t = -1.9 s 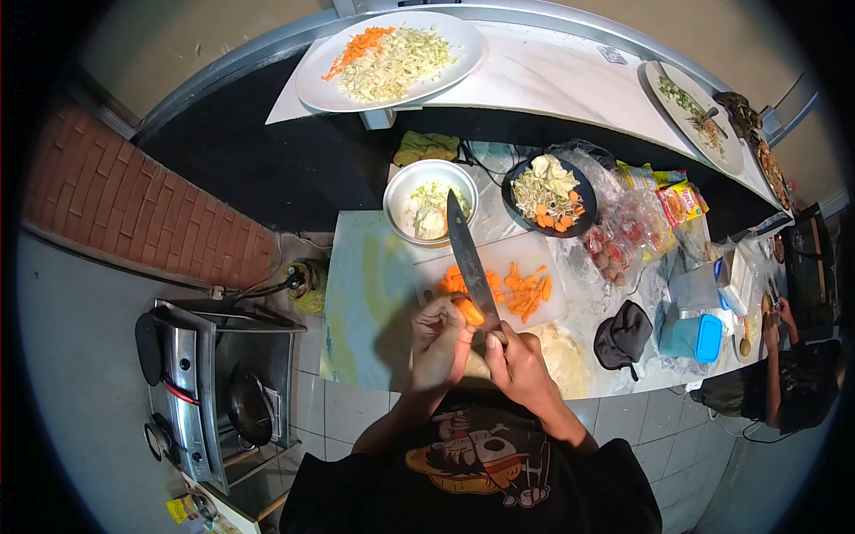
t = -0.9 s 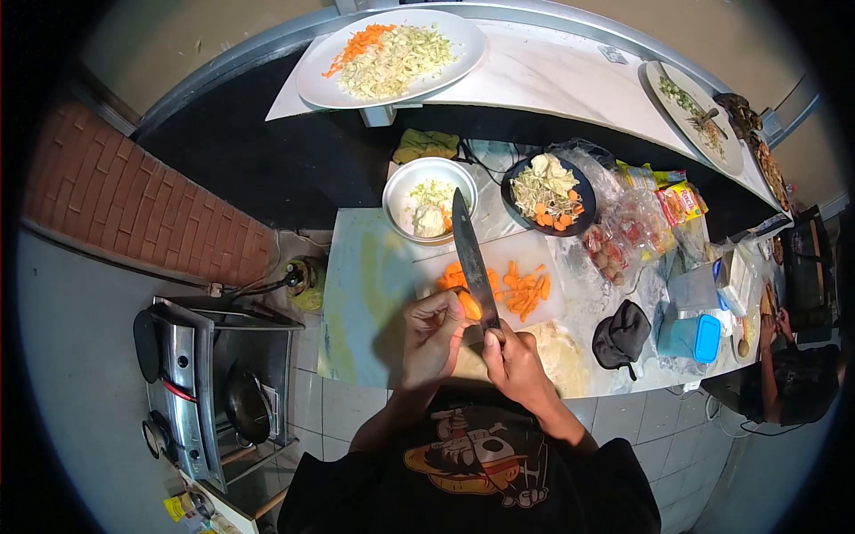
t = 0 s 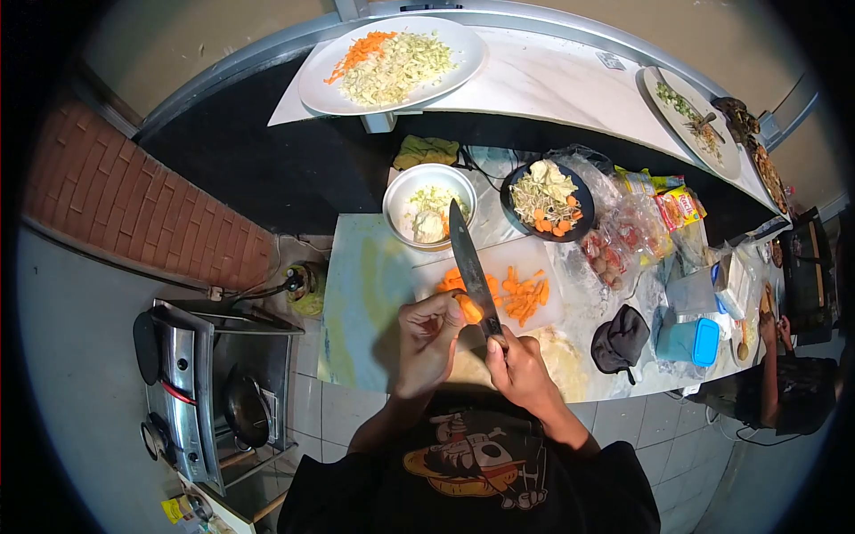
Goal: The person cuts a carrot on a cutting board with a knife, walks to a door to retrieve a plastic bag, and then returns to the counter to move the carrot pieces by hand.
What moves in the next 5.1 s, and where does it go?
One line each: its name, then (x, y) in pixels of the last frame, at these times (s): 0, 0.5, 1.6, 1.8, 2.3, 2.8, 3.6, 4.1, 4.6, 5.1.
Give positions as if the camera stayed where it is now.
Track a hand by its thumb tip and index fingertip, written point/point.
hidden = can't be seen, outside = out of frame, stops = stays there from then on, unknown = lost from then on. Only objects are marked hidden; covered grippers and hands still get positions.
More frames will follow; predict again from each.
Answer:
large kitchen knife: (477, 287) (469, 292) (478, 287) (501, 285) (481, 284) (478, 288) (485, 295) (488, 291) (502, 299) (488, 295)
carrot chunk: (469, 308) (462, 312) (468, 307) (477, 298) (470, 298) (465, 301) (473, 301) (475, 302) (485, 300) (472, 297)
left hand: (457, 307)/(467, 308) (460, 309)/(460, 289) (465, 303)/(469, 284) (472, 299)/(484, 282) (461, 293)/(471, 295) (456, 299)/(459, 276) (463, 293)/(470, 295) (470, 297)/(472, 280) (472, 292)/(484, 298) (468, 295)/(471, 276)
right hand: (486, 343)/(487, 343) (487, 345)/(493, 343) (491, 343)/(493, 341) (495, 337)/(497, 342) (492, 340)/(494, 340) (492, 345)/(494, 341) (497, 344)/(501, 330) (501, 346)/(502, 330) (507, 343)/(511, 342) (505, 340)/(513, 341)

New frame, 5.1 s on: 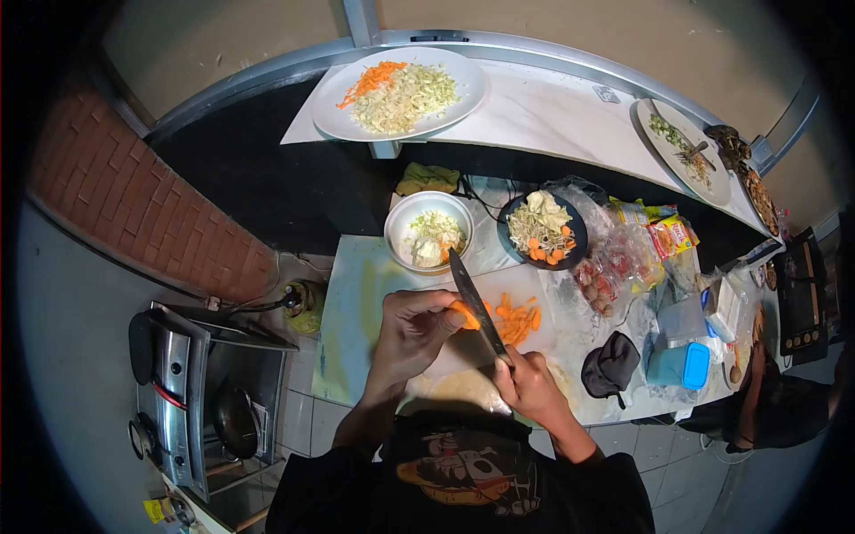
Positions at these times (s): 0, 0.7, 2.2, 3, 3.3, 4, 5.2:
large kitchen knife: (481, 316) (483, 321) (482, 310) (475, 320) (480, 314) (493, 317) (556, 373)
carrot chunk: (465, 316) (465, 314) (464, 299) (459, 295) (465, 288) (480, 290) (564, 351)
left hand: (462, 314)/(465, 297) (462, 311)/(469, 308) (459, 294)/(465, 280) (454, 282)/(463, 277) (457, 283)/(470, 289) (477, 284)/(486, 274) (556, 344)/(564, 351)
right hand: (495, 359)/(503, 361) (488, 364)/(490, 367) (487, 362)/(492, 374) (486, 364)/(488, 366) (487, 358)/(489, 362) (497, 360)/(500, 362) (542, 417)/(542, 422)

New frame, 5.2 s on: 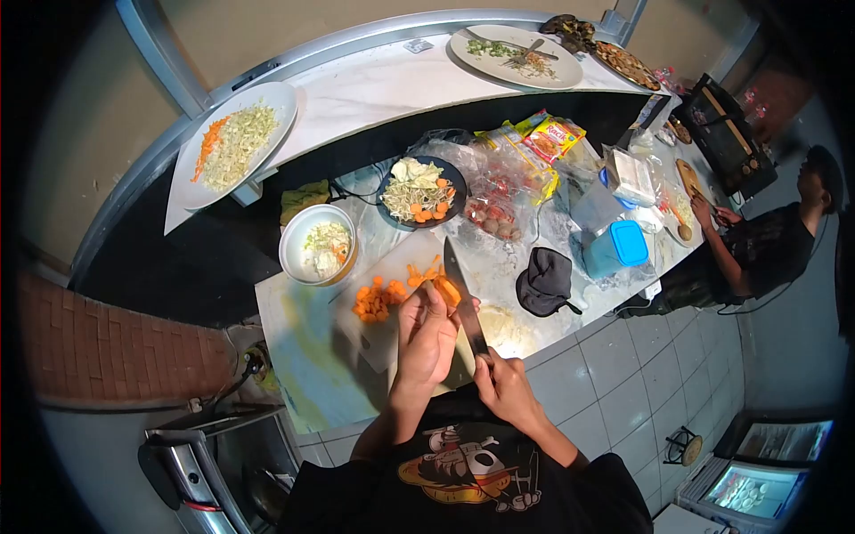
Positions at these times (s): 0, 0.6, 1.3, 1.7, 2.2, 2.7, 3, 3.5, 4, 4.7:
large kitchen knife: (468, 314) (424, 323) (441, 305) (434, 305) (421, 312) (416, 311) (413, 313) stops
carrot chunk: (446, 291) (399, 299) (421, 279) (414, 278) (398, 286) (390, 288) (385, 292) stops
left hand: (434, 289)/(446, 291) (396, 290)/(408, 298) (402, 268)/(420, 260) (395, 270)/(417, 261) (390, 278)/(398, 278) (386, 280)/(394, 274) (375, 286)/(385, 280) (376, 283)/(387, 277) (374, 291)/(383, 288) (365, 288)/(378, 278)
right hand: (475, 360)/(479, 363) (427, 370)/(431, 374) (445, 348)/(449, 351) (438, 348)/(442, 352) (428, 354)/(434, 357) (427, 356)/(432, 359) (423, 356)/(428, 360) (422, 357)/(427, 360) (421, 357)/(426, 359) (418, 351)/(423, 356)

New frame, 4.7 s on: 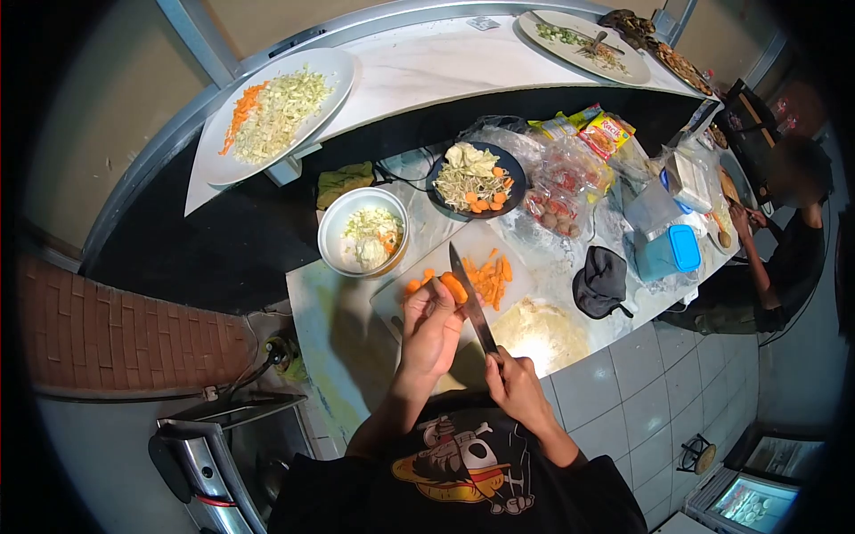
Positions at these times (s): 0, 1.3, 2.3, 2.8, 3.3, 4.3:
large kitchen knife: (476, 312) (464, 301) (460, 296) (465, 300) (453, 296) (500, 286)
left hand: (437, 286)/(452, 275) (436, 292)/(448, 284) (439, 295)/(448, 287) (451, 297)/(455, 286) (438, 297)/(450, 284) (458, 294)/(455, 274)
right hand: (486, 356)/(489, 361) (479, 350)/(486, 356) (478, 345)/(484, 350) (482, 346)/(487, 350) (474, 337)/(481, 343) (505, 318)/(509, 324)

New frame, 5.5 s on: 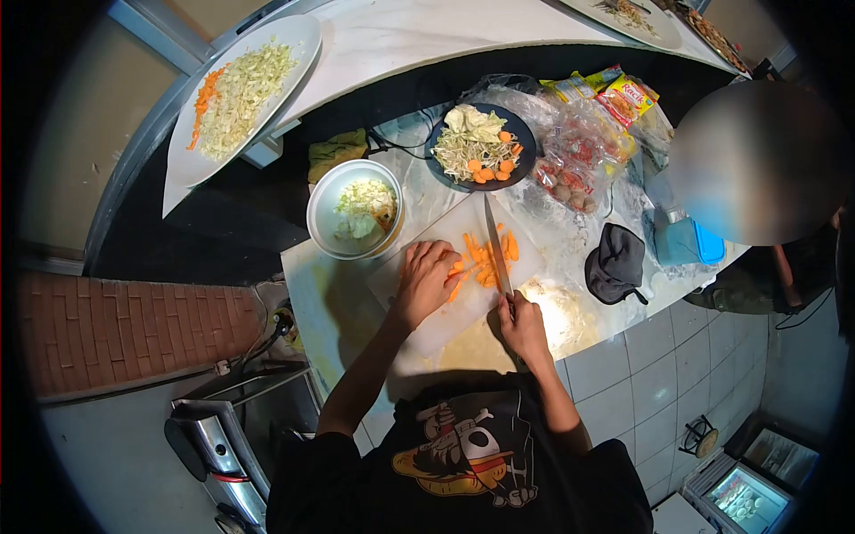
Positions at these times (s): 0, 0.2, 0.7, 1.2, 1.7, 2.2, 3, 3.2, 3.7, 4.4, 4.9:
large kitchen knife: (500, 264) (497, 259) (503, 252) (521, 254) (518, 254) (526, 252) (519, 239) (549, 228) (567, 237) (554, 250) (503, 254)
bunch of carrot peelings: (488, 259) (488, 259) (488, 259) (488, 259) (488, 259) (498, 257) (507, 246) (509, 243) (495, 246) (495, 248) (438, 260)
left hand: (461, 272)/(459, 258) (459, 274)/(459, 259) (461, 277)/(458, 256) (476, 265)/(475, 246) (477, 268)/(479, 240) (488, 267)/(489, 237) (515, 259)/(513, 231) (517, 255)/(519, 232) (509, 243)/(506, 227) (512, 228)/(500, 236) (442, 216)/(441, 235)
right hand: (503, 296)/(508, 301) (502, 292)/(507, 298) (514, 281)/(518, 286) (522, 286)/(528, 287) (522, 288)/(528, 289) (529, 281)/(532, 287) (538, 267)/(541, 269) (551, 261)/(555, 257) (571, 266)/(571, 274) (560, 277)/(561, 283) (527, 281)/(531, 278)

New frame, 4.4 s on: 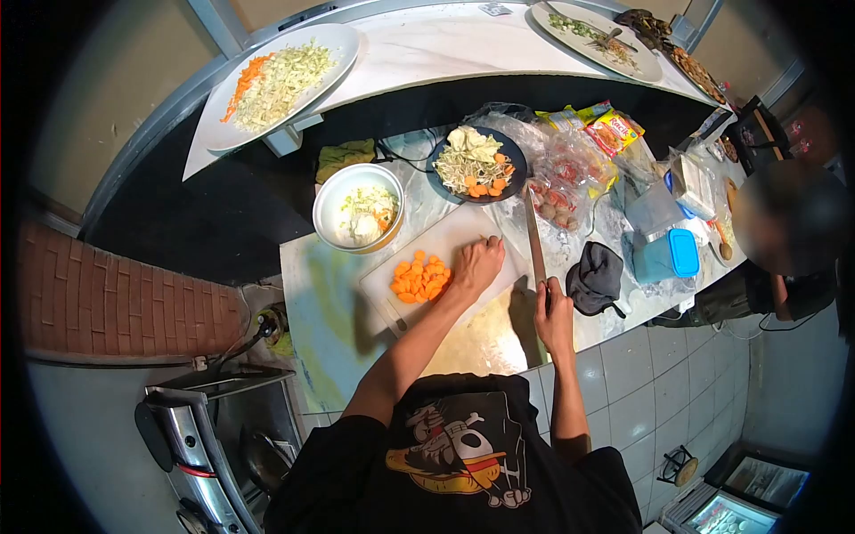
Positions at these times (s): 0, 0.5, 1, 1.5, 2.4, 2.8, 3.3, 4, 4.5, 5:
large kitchen knife: (538, 258) (491, 258) (469, 264) (487, 247) (499, 263) stops
bunch of carrot peelings: (484, 256) (433, 257) (382, 310) (383, 338) (357, 322) hidden hidden (342, 330) (355, 337) (334, 367)
left hand: (500, 239)/(489, 245) (440, 217)/(437, 234) (386, 269)/(381, 272) (383, 301)/(394, 296) (365, 300)/(372, 301) (376, 308)/(366, 306) (367, 306)/(360, 303) (344, 296)/(348, 298) (352, 293)/(352, 304) (311, 325)/(318, 324)
right hand: (542, 282)/(543, 288) (513, 283)/(516, 281) (482, 285)/(487, 285) (503, 282)/(503, 268) (482, 288)/(481, 274) (477, 284)/(478, 273) (476, 279)/(477, 271) (484, 279)/(483, 265) (481, 274)/(481, 269) (456, 283)/(459, 281)

